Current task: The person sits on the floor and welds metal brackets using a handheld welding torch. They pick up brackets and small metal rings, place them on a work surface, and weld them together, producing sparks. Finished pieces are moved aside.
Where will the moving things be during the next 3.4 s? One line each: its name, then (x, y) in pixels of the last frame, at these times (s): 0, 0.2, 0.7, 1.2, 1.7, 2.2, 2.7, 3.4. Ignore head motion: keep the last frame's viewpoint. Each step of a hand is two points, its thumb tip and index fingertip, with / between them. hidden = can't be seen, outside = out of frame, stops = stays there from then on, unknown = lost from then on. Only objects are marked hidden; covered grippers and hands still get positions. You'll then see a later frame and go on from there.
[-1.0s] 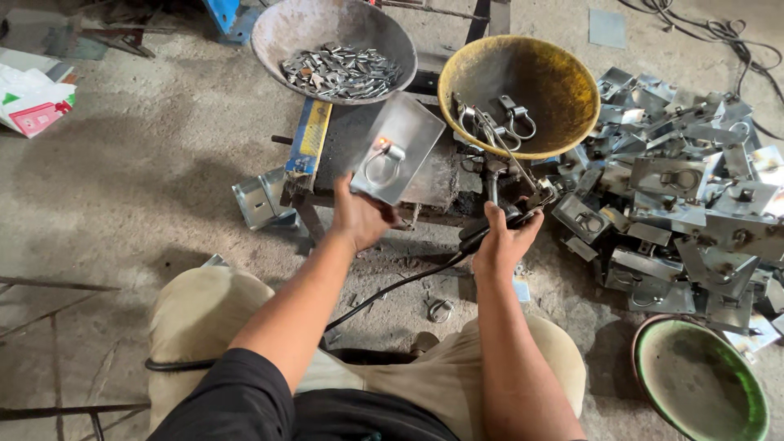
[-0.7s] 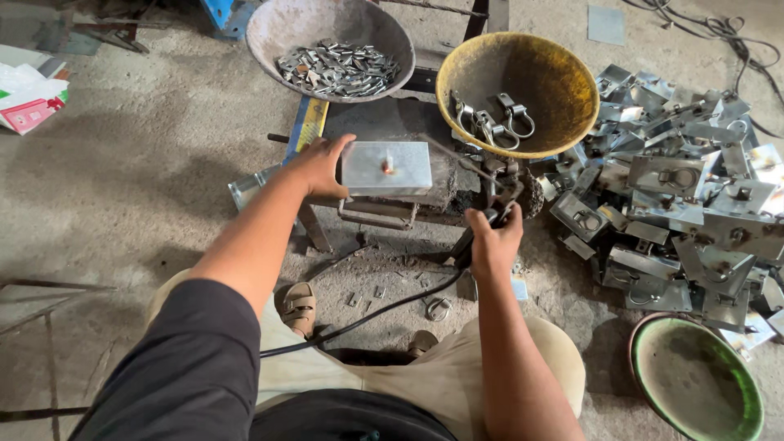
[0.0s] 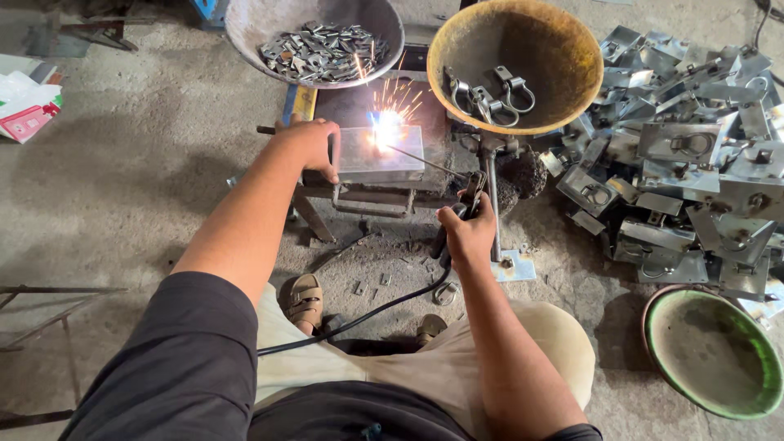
black welding torch with electrode: (459, 218) (460, 214) (461, 215) (462, 214) (465, 214) (450, 209) (362, 236) (367, 225)
left hand: (331, 184)/(334, 138) (330, 184)/(334, 140) (333, 184)/(335, 136) (337, 185)/(338, 134) (338, 185)/(340, 136) (401, 252)/(387, 247) (405, 246)/(407, 237) (405, 251)/(401, 238)
right hand: (442, 211)/(458, 198) (445, 210)/(460, 197) (447, 210)/(461, 198) (447, 210)/(461, 198) (451, 209)/(465, 197) (435, 213)/(461, 186) (358, 252)/(363, 216) (364, 245)/(371, 209)

